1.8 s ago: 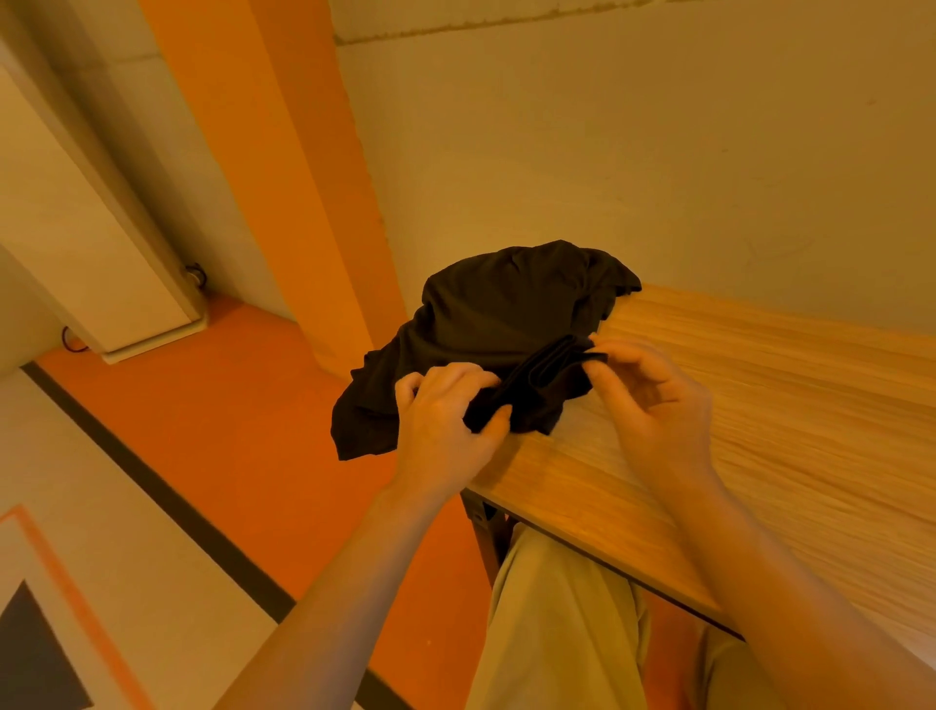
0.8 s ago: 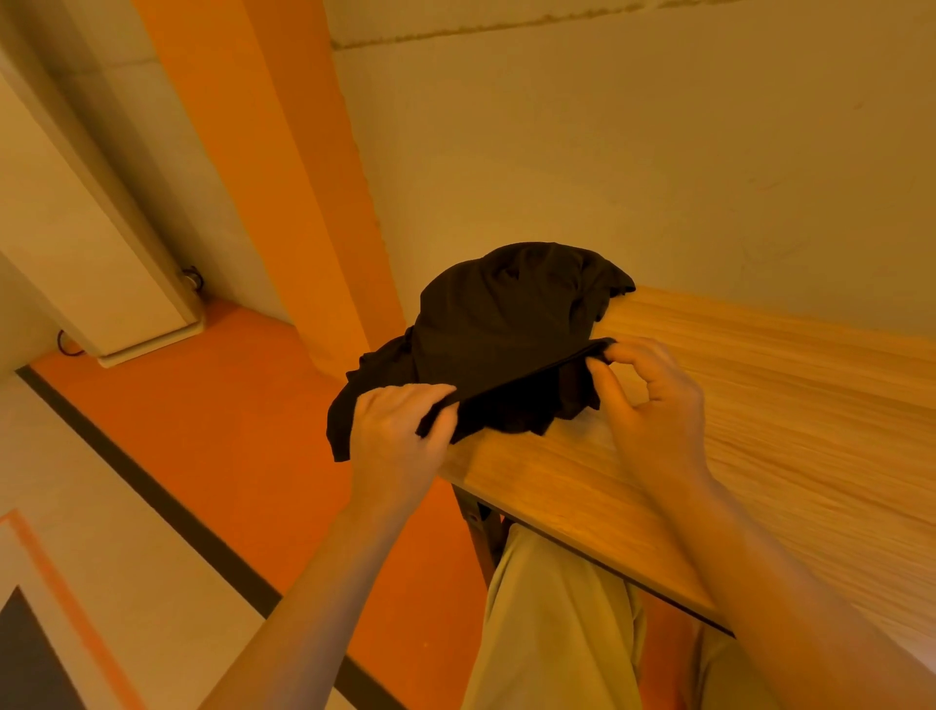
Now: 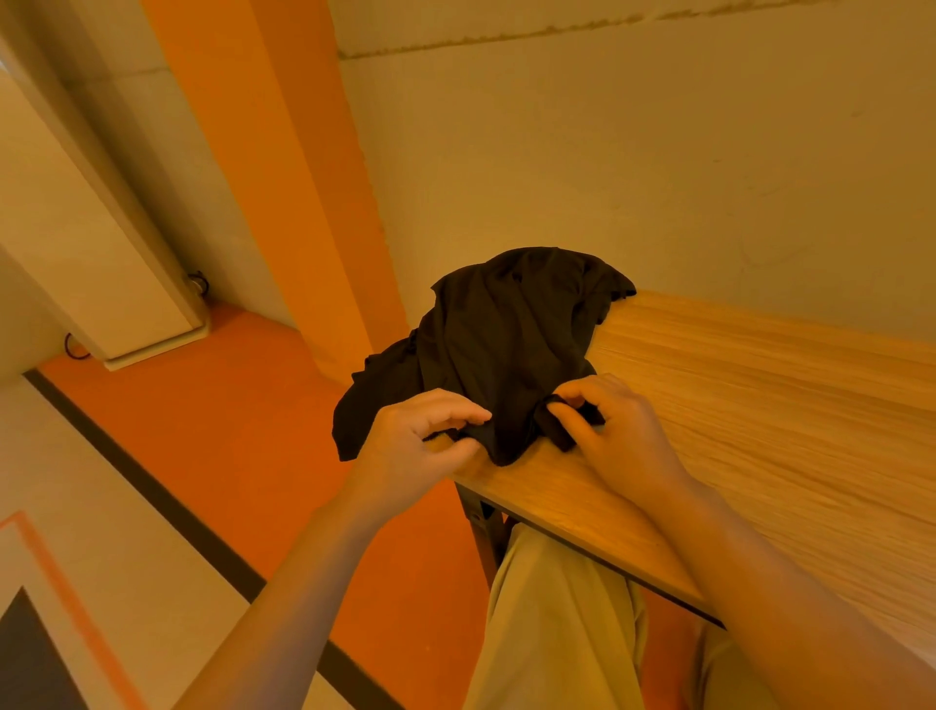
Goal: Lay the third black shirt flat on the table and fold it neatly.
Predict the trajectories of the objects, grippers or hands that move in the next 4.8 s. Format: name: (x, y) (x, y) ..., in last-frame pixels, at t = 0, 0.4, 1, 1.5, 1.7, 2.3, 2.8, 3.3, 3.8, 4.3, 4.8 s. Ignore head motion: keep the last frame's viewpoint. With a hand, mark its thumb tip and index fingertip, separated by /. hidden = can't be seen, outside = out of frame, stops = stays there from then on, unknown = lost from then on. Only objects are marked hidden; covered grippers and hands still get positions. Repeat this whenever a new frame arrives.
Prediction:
black sleeveless shirt: (509, 351) (508, 351) (541, 339) (766, 149) (851, 144) outside outside outside outside (885, 510) (903, 526)
left hand: (472, 434)/(491, 412) (480, 423)/(482, 417) (585, 273)/(585, 261) outside outside outside outside (682, 92)/(708, 84) (598, 442)/(614, 436) (541, 502)/(563, 506) (643, 439)/(626, 459)
right hand: (553, 408)/(546, 395) (551, 412)/(543, 398) (623, 293)/(616, 277) outside outside outside outside outside outside outside outside

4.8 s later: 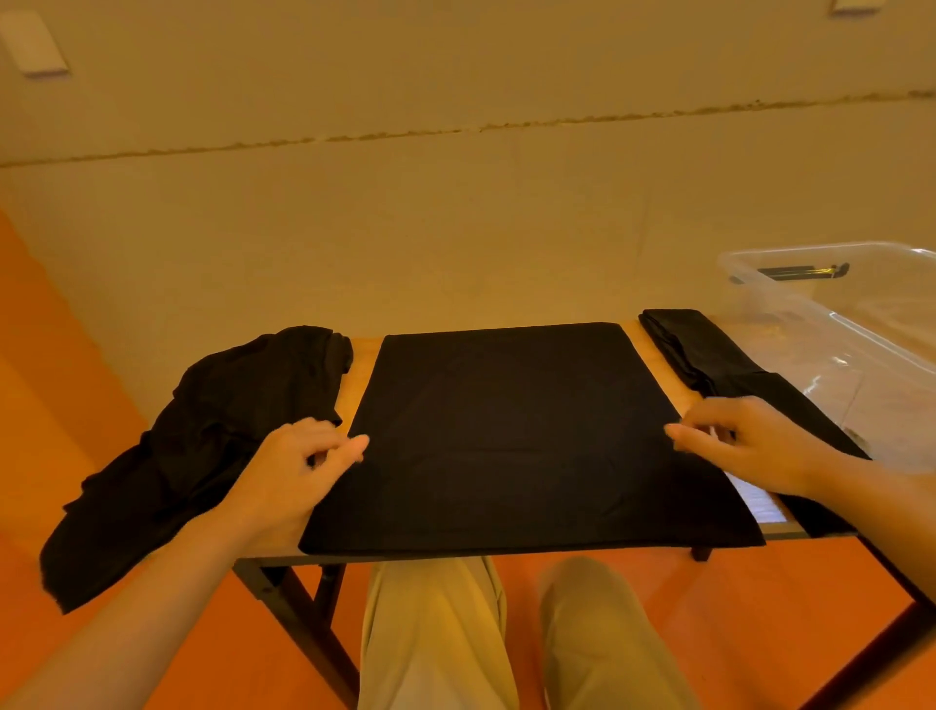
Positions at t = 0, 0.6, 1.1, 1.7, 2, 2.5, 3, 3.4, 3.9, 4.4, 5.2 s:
black sleeveless shirt: (515, 425) (513, 420) (515, 422) (513, 426) (518, 435) (518, 438) (518, 432) (518, 391) (513, 406) (513, 385) (504, 378)
left hand: (364, 436)/(367, 460) (434, 459)/(415, 415) (432, 414)/(414, 386) (377, 558)/(389, 489) (356, 552)/(367, 515) (315, 537)/(333, 512) (328, 520)/(339, 508) (297, 439)/(320, 424) (306, 435)/(323, 430) (335, 344)/(342, 334) (401, 330)/(390, 321)
right hand: (669, 431)/(668, 447) (609, 444)/(602, 405) (590, 409)/(589, 379) (684, 503)/(649, 452) (693, 569)/(661, 489) (735, 550)/(698, 507) (749, 496)/(731, 481) (775, 423)/(727, 401) (772, 426)/(722, 409) (706, 328)/(677, 329) (582, 322)/(589, 309)

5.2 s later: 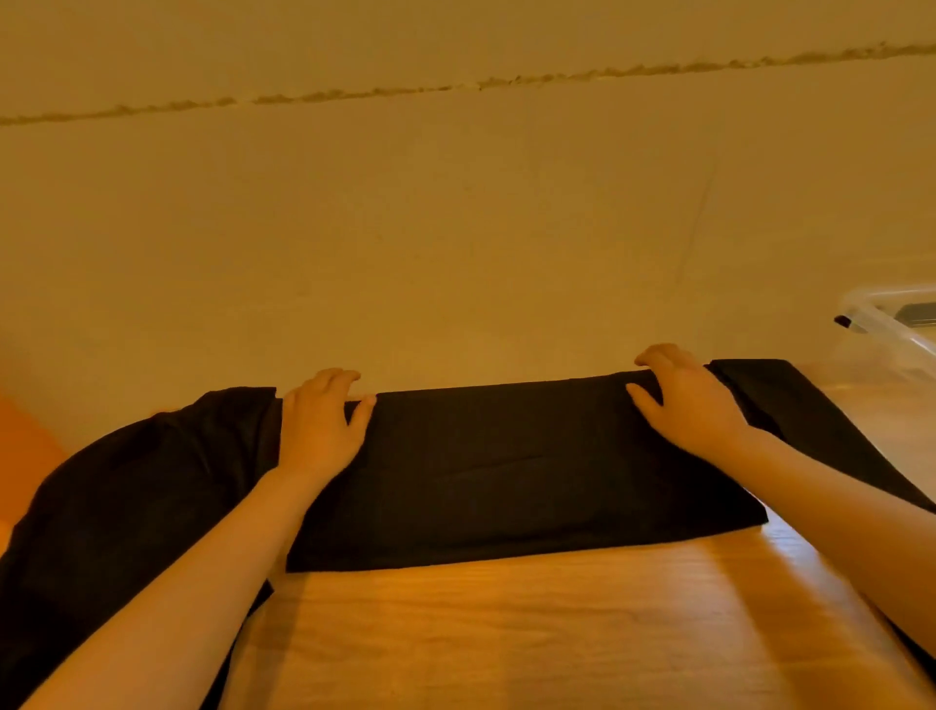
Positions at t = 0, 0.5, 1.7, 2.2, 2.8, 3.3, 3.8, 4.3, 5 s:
black sleeveless shirt: (519, 468) (525, 494) (564, 670) (560, 654) (563, 657) (562, 658) (572, 685) (539, 529) (544, 546)
left hand: (371, 397)/(356, 379) (429, 518)/(409, 445) (460, 625)/(424, 525) (336, 579)/(338, 531) (321, 565)/(323, 546) (324, 574)/(323, 554) (320, 511)/(326, 503) (345, 362)/(342, 365) (473, 429)/(450, 386)
right hand: (630, 386)/(636, 361) (622, 488)/(614, 425) (663, 596)/(665, 509) (730, 559)/(726, 493) (766, 539)/(757, 527) (769, 538)/(767, 526) (795, 482)/(774, 462) (706, 336)/(698, 338) (582, 422)/(575, 383)

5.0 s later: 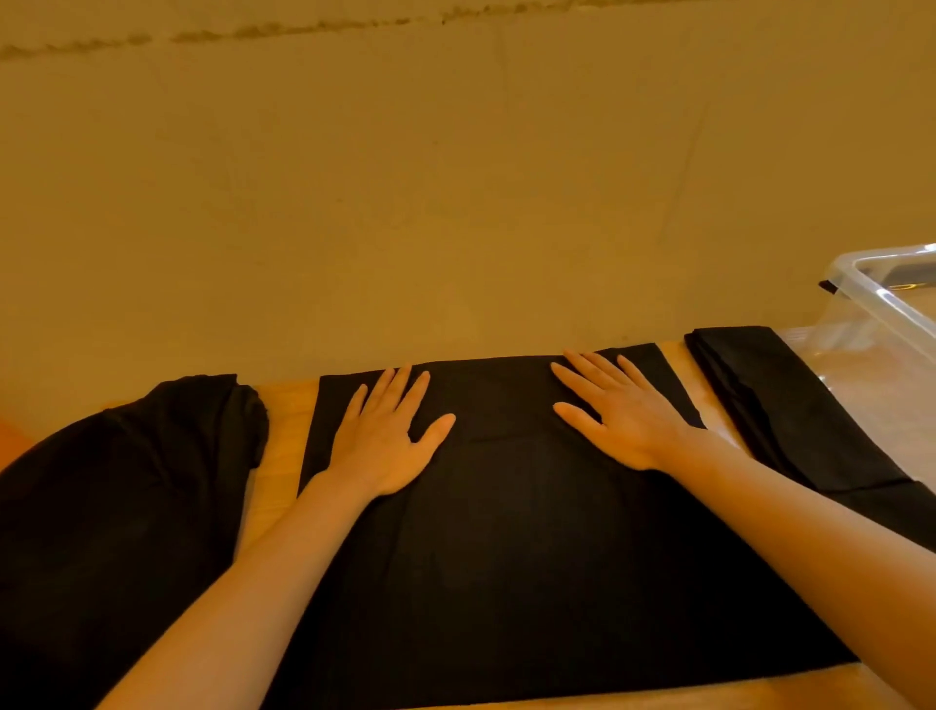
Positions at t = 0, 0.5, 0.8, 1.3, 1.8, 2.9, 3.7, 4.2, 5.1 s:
black sleeveless shirt: (524, 527) (534, 551) (531, 540) (529, 541) (542, 580) outside outside (545, 676) (503, 484)
left hand: (448, 413)/(424, 366) (451, 423)/(418, 377) (452, 412)/(419, 366) (479, 496)/(440, 421) (441, 654)/(418, 540) outside outside outside (269, 416)/(268, 408)
right hand: (561, 402)/(553, 359) (575, 424)/(570, 373) (567, 418)/(569, 366) (549, 509)/(546, 430) (616, 677)/(589, 551) outside outside (877, 688)/(855, 654) (698, 371)/(691, 365)

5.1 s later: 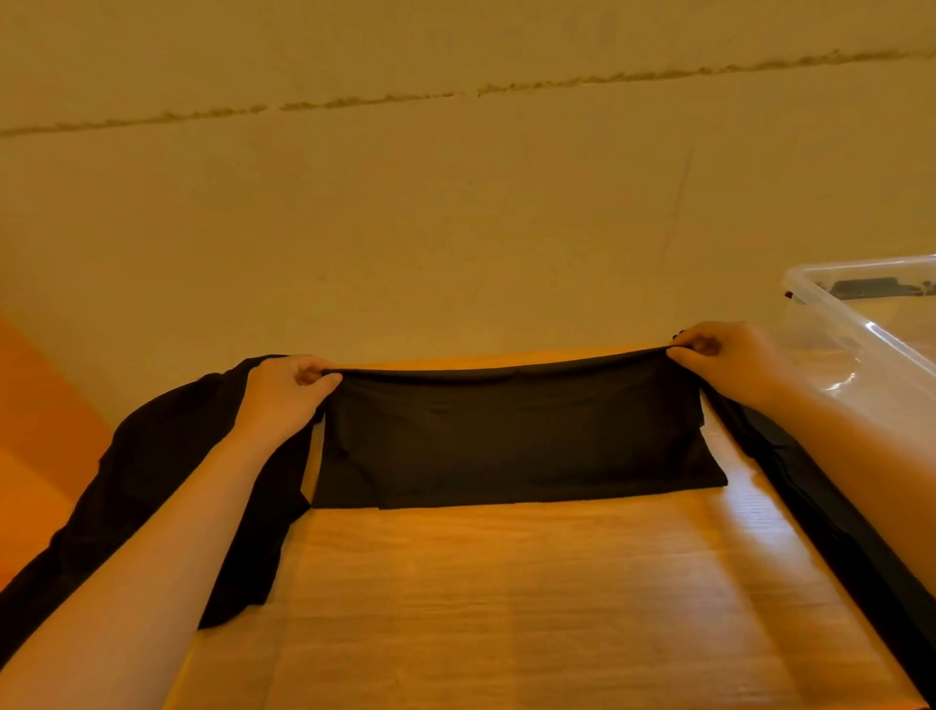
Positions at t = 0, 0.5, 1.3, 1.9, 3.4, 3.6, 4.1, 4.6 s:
black sleeveless shirt: (515, 435) (513, 418) (507, 419) (504, 418) (516, 359) (538, 315) (532, 245) (535, 258)
left hand: (339, 371)/(336, 368) (402, 331)/(401, 338) (512, 409)/(509, 385) (519, 442)/(521, 403) (449, 252)/(459, 254) (432, 183)/(433, 187) (393, 110)/(386, 108) (419, 87)/(410, 106)
right hand: (673, 351)/(669, 348) (604, 323)/(611, 325) (526, 398)/(519, 391) (525, 416)/(510, 407) (615, 342)/(611, 331) (662, 203)/(660, 201) (656, 66)/(643, 74) (670, 85)/(656, 96)

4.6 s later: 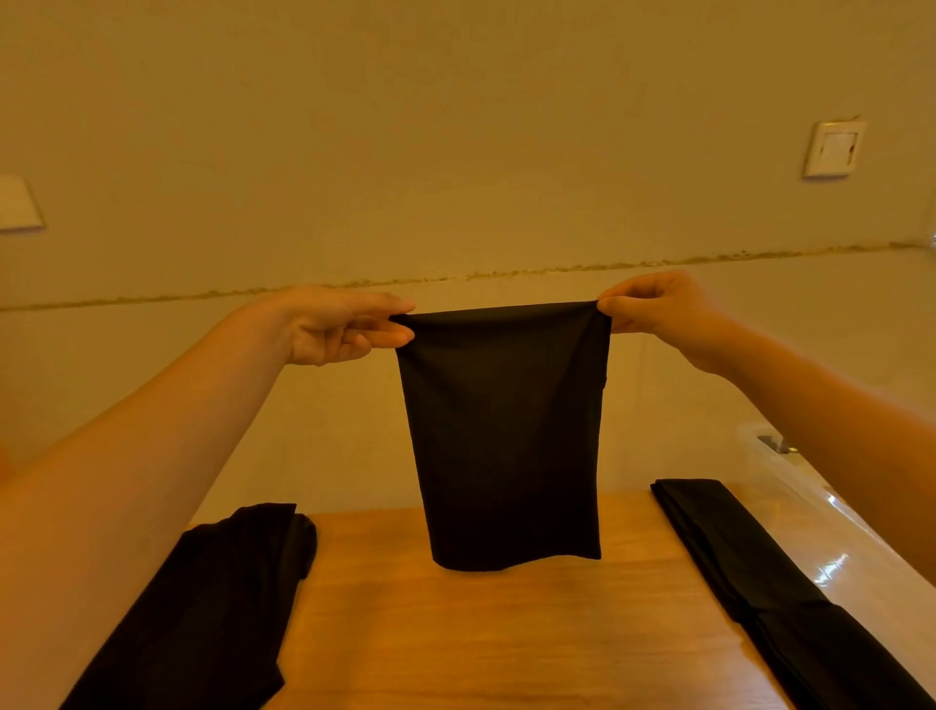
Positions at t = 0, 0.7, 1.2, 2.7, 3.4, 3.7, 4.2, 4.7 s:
black sleeveless shirt: (507, 430) (491, 377) (501, 601) outside (535, 703) (539, 697) (536, 685) (531, 698)
left hand: (415, 310)/(408, 318) (421, 292)/(407, 291) (420, 709)/(428, 687) (503, 684)/(469, 616) (503, 570)/(473, 532) (507, 558)/(479, 520) (477, 534)/(460, 508) outside/(484, 676)
right hand: (601, 304)/(593, 310) (587, 273)/(578, 278) (627, 680)/(612, 660) (542, 702)/(571, 615) (528, 580)/(558, 533) (526, 557)/(560, 516) (543, 541)/(556, 505) outside/(570, 664)

